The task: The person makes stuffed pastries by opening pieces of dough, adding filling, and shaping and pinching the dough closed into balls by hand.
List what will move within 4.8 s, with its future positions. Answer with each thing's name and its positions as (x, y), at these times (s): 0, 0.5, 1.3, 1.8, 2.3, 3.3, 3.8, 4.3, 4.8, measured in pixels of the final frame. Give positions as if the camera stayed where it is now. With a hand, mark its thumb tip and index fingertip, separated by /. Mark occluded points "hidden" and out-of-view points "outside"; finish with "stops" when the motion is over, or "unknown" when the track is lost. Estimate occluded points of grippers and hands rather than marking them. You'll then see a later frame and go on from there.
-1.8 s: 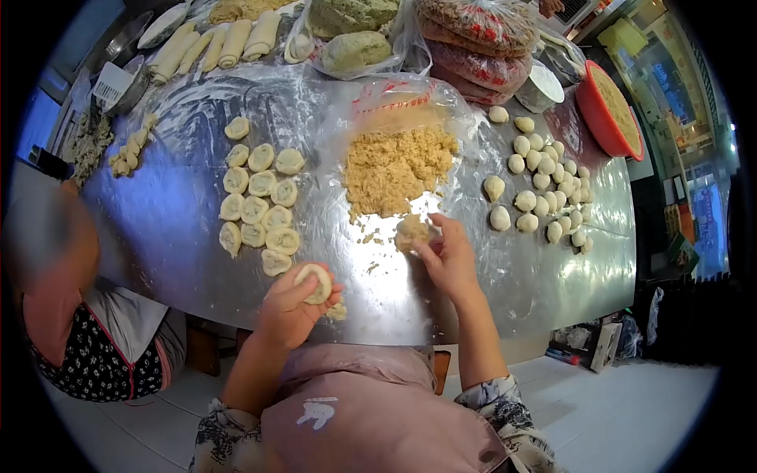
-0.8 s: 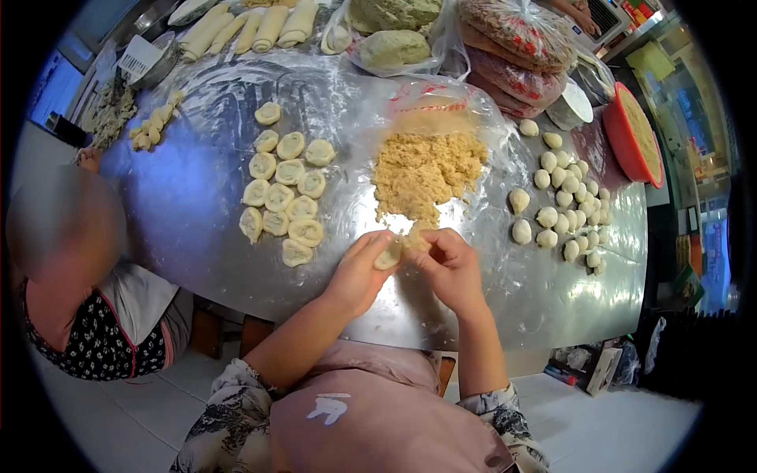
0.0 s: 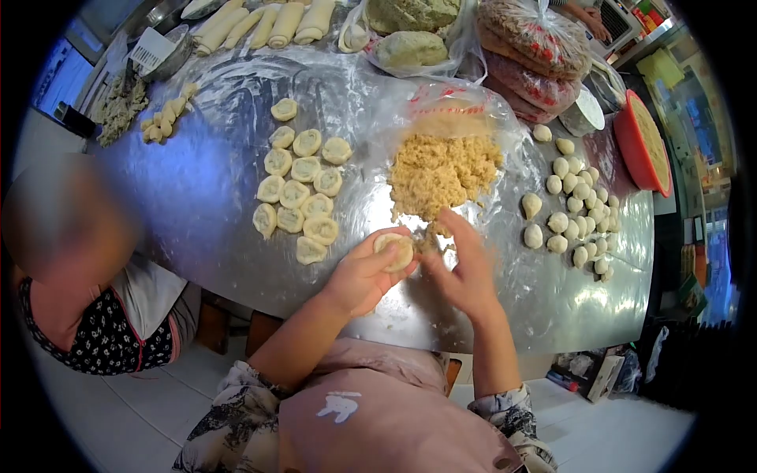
pale dough piece for a stuffed pastry: (394, 252) (395, 266) (408, 267) hidden hidden (377, 276) (405, 272) (560, 227) (559, 223)
left hand: (391, 244)/(406, 231) (402, 268)/(412, 247) (417, 268)/(428, 246) (401, 247)/(415, 224) (397, 241)/(411, 258) (382, 253)/(409, 241) (380, 231)/(424, 235) (293, 245)/(262, 222) (287, 248)/(274, 251)
right hand: (428, 256)/(445, 216) (380, 292)/(402, 239) (458, 248)/(428, 223) (431, 257)/(417, 244) (454, 253)/(441, 217) (418, 274)/(397, 253) (436, 255)/(399, 263) (595, 236)/(569, 221) (502, 237)/(503, 228)

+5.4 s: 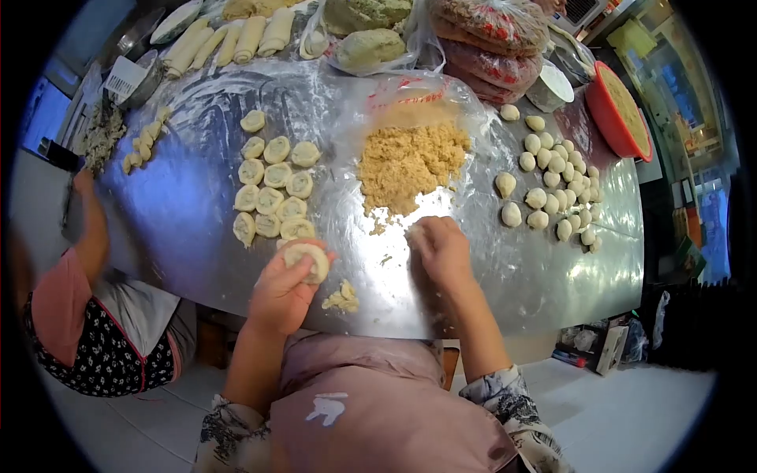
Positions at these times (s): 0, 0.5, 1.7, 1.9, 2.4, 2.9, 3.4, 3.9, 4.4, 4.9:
pale dough piece for a stuffed pastry: (306, 263) (349, 253) (350, 243) (365, 255) (376, 252) (388, 250) (381, 269) hidden hidden hidden
clump of golden filling: (415, 234) (401, 235) (348, 240) (362, 252) hidden hidden hidden hidden hidden hidden
left hand: (304, 257)/(312, 240) (341, 242)/(360, 238) (349, 236)/(361, 226) (360, 243)/(379, 238) (375, 253)/(392, 240) (384, 258)/(388, 235) (360, 280)/(351, 220) (407, 321)/(400, 263) (386, 282)/(385, 260) (378, 297)/(381, 288)
right hand: (415, 238)/(422, 223) (393, 240)/(400, 228) (391, 246)/(405, 206) (351, 285)/(372, 217) (376, 255)/(370, 248) (423, 225)/(401, 208) (394, 235)/(373, 253) (360, 265)/(376, 223) (367, 266)/(376, 235) (364, 290)/(369, 283)

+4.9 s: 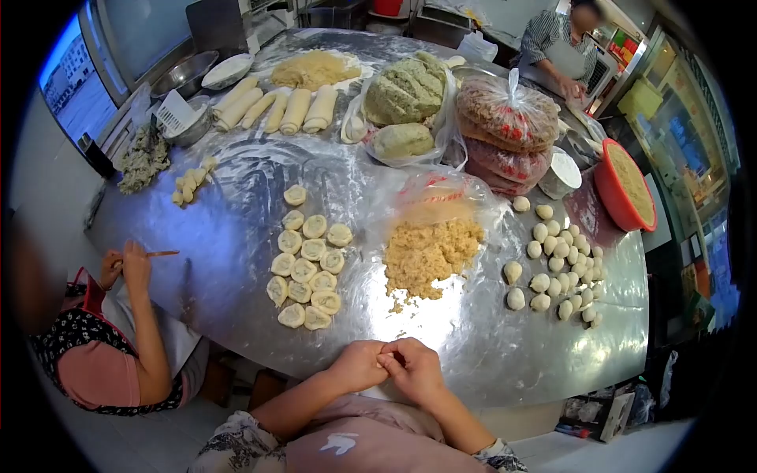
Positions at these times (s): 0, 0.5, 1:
left hand: (391, 365)/(395, 358) (369, 341)/(378, 329) (341, 312)/(357, 333)
right hand: (381, 357)/(386, 352) (401, 349)/(403, 346) (362, 378)/(361, 357)

